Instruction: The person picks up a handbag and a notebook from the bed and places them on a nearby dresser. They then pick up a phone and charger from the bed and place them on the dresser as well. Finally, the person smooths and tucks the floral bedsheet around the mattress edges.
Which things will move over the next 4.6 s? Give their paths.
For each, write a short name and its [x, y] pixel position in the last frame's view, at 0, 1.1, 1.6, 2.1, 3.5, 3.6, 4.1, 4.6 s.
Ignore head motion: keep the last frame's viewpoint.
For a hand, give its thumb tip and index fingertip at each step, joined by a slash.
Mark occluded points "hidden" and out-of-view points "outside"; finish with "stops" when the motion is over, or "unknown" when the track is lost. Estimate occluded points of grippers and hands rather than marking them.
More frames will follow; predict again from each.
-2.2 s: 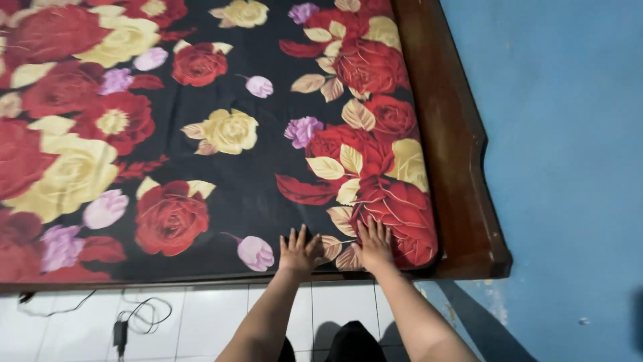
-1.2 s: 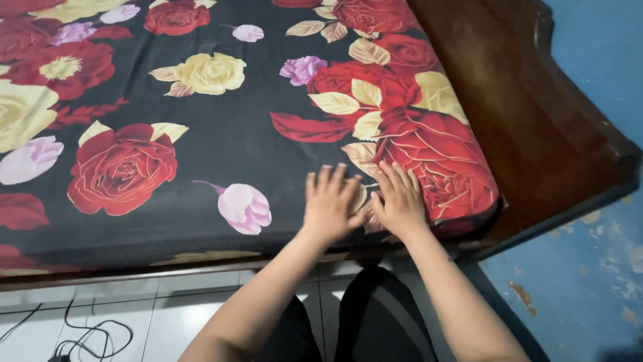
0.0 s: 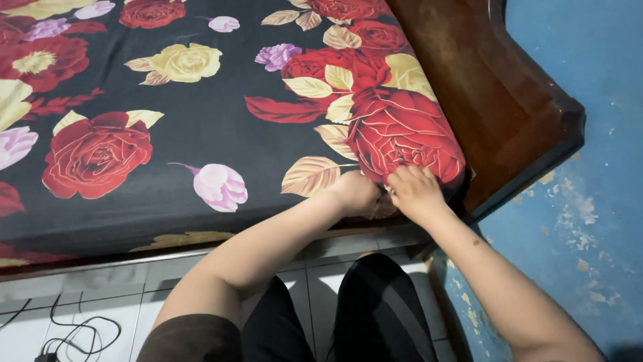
black floral bedsheet: [221, 121] [225, 114] [232, 121] [234, 120] [249, 132] [251, 133] stops
left hand: [375, 207]/[367, 202] [384, 204]/[369, 200] [382, 206]/[370, 199] [377, 205]/[369, 198] [430, 180]/[426, 186] [432, 179]/[428, 181] [434, 178]/[428, 182] [439, 181]/[431, 187]
right hand: [390, 193]/[394, 185] [419, 189]/[419, 176] [448, 194]/[458, 193] [430, 184]/[434, 182] [448, 179]/[447, 167] [447, 179]/[447, 170] [450, 189]/[451, 177] [452, 181]/[454, 183]

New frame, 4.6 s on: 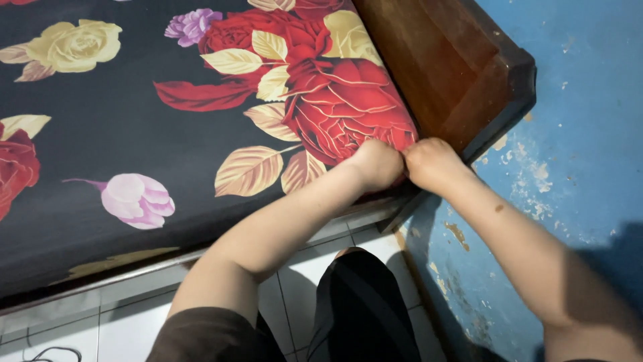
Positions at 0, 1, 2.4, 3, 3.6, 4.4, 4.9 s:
black floral bedsheet: [191, 126] [192, 145] [142, 156] [115, 157] [102, 165] [134, 161] [134, 160]
left hand: [396, 165]/[388, 172] [341, 223]/[345, 204] [215, 249]/[215, 254] [75, 253]/[67, 258] [103, 268]/[93, 272] [127, 267]/[121, 271] [123, 269]/[117, 274]
right hand: [410, 162]/[413, 164] [376, 202]/[378, 205] [158, 240]/[154, 237] [156, 229]/[159, 237] [156, 241]/[149, 245] [152, 278]/[165, 264] [134, 284]/[164, 260]

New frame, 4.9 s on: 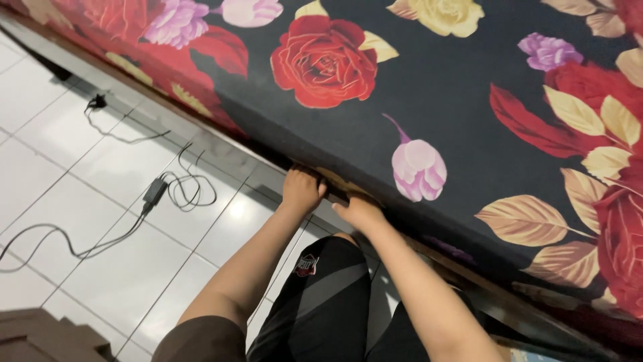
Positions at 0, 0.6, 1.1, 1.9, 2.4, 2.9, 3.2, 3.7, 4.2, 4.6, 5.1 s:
black floral bedsheet: [407, 116] [413, 116] [402, 111] [394, 92] [412, 83] [366, 80] stops
left hand: [323, 182]/[314, 180] [330, 173]/[314, 168] [259, 122]/[264, 84] [245, 100]/[234, 100] [264, 92]/[263, 70] [267, 107]/[271, 69] [271, 116]/[273, 74] [276, 102]/[274, 73] [266, 86]/[271, 66] [181, 61]/[189, 68] outside
right hand: [333, 202]/[352, 199] [339, 202]/[352, 206] [343, 206]/[353, 208] [317, 150]/[327, 159] [311, 151]/[318, 159] [289, 104]/[293, 59] [283, 105]/[279, 57] [279, 101]/[268, 58] [284, 104]/[270, 61] [270, 97]/[283, 67] [108, 26]/[154, 16]

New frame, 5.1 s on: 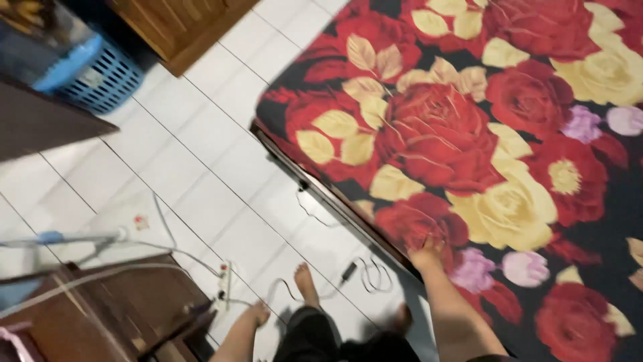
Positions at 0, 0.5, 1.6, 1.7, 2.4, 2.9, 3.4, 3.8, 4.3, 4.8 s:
black floral bedsheet: [482, 156] [482, 156] [382, 108] [374, 109] [343, 117] [324, 110] [352, 111] [350, 106] [353, 110] [346, 100]
left hand: [270, 314]/[264, 302] [200, 268]/[205, 262] [257, 102]/[262, 106] [261, 100]/[265, 102] [261, 123]/[266, 120] [270, 121]/[272, 119] [277, 121]/[279, 120] [271, 119]/[274, 121] [274, 125]/[276, 122] [273, 126]/[274, 127]
right hand: [409, 253]/[432, 236] [320, 185]/[335, 171] [272, 119]/[273, 124] [269, 121]/[272, 126] [266, 122]/[271, 123] [271, 133]/[282, 126] [279, 128]/[281, 131] [273, 127]/[275, 130] [269, 128]/[271, 131] [272, 132]/[273, 124]

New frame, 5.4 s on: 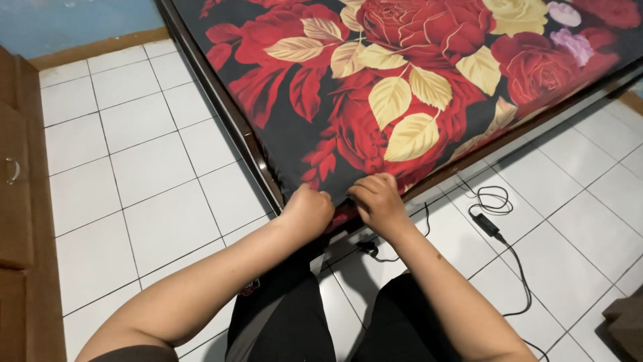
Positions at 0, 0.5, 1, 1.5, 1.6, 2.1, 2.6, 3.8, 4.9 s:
black floral bedsheet: [382, 80] [377, 93] [378, 97] [377, 96] [376, 96] [377, 99] [375, 103] [372, 99] [367, 94]
left hand: [321, 210]/[321, 212] [321, 211]/[321, 213] [337, 235]/[337, 226] [345, 230]/[342, 231] [344, 231]/[342, 231] [342, 233]/[342, 229] [373, 237]/[372, 239] [383, 207]/[377, 211] [380, 198]/[376, 198]
right hand: [353, 195]/[349, 192] [347, 220]/[351, 218] [351, 238]/[347, 235] [348, 232]/[347, 228] [350, 231]/[355, 221] [378, 205]/[379, 199] [377, 205]/[378, 203] [384, 204]/[384, 197] [376, 198]/[384, 196]

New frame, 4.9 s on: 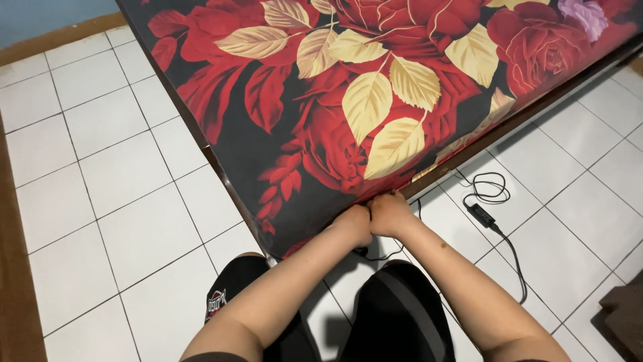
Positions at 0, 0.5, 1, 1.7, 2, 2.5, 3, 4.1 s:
black floral bedsheet: [347, 90] [341, 87] [344, 96] [349, 95] [353, 104] [356, 104] [351, 101] [347, 86]
left hand: [366, 206]/[362, 206] [367, 209]/[364, 208] [368, 220]/[366, 218] [345, 238]/[340, 224] [330, 256]/[329, 234] [330, 255]/[329, 233] [333, 251]/[330, 231] [336, 254]/[336, 224]
right hand: [360, 211]/[370, 205] [354, 210]/[370, 202] [349, 207]/[374, 200] [361, 209]/[373, 206] [365, 202]/[372, 201] [369, 211]/[374, 211] [338, 236]/[338, 225] [331, 213]/[345, 207]

